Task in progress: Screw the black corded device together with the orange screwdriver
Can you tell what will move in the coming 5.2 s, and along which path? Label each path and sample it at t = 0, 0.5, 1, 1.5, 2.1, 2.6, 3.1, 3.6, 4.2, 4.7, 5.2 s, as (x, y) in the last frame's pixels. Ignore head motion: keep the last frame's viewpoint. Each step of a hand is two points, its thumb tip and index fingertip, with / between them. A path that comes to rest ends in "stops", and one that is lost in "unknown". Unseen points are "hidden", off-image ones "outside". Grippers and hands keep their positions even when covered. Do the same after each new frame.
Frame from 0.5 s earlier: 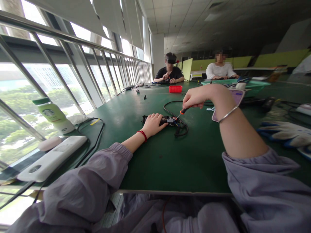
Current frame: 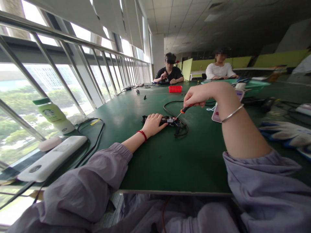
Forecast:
right hand: (183, 109)/(189, 109) (183, 107)/(185, 108) (175, 100)/(184, 105) (180, 99)/(187, 105) (180, 101)/(185, 104) (185, 104)/(184, 102) (184, 104)/(181, 101) (175, 98)/(182, 102) (174, 103)/(179, 105) (176, 101)/(184, 107) (178, 102)/(184, 107)

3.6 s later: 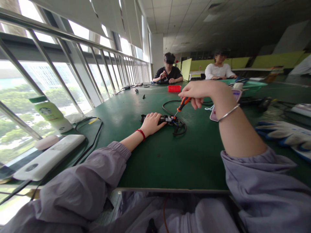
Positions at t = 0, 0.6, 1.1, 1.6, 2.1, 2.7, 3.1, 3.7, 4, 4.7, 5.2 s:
right hand: (174, 97)/(181, 101) (172, 101)/(177, 104) (174, 99)/(182, 106) (176, 101)/(182, 106) (177, 103)/(188, 110) (179, 103)/(181, 104) (177, 105)/(180, 106) (181, 105)/(178, 103) (176, 104)/(178, 105) (179, 106)/(176, 102) (180, 106)/(178, 104)

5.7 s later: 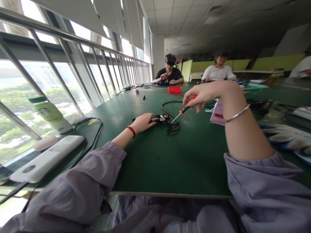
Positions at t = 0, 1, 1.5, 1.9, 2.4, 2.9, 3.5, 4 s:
orange and black screwdriver: (184, 109) (215, 100) (225, 98) (196, 108) (176, 116) (181, 120) (182, 121) (182, 122)
black corded device: (153, 119) (107, 114) (120, 110) (164, 121) (164, 121) (164, 121) (165, 121) (168, 119)
left hand: (155, 123)/(154, 116) (111, 116)/(105, 111) (124, 111)/(123, 106) (167, 123)/(167, 117) (116, 118)/(120, 115) (121, 120)/(122, 119) (123, 117)/(124, 117) (122, 117)/(125, 117)
right hand: (187, 107)/(183, 107) (219, 95)/(212, 89) (227, 93)/(222, 86) (191, 106)/(186, 102) (172, 119)/(172, 117) (177, 123)/(174, 114) (176, 124)/(173, 117) (175, 125)/(175, 117)

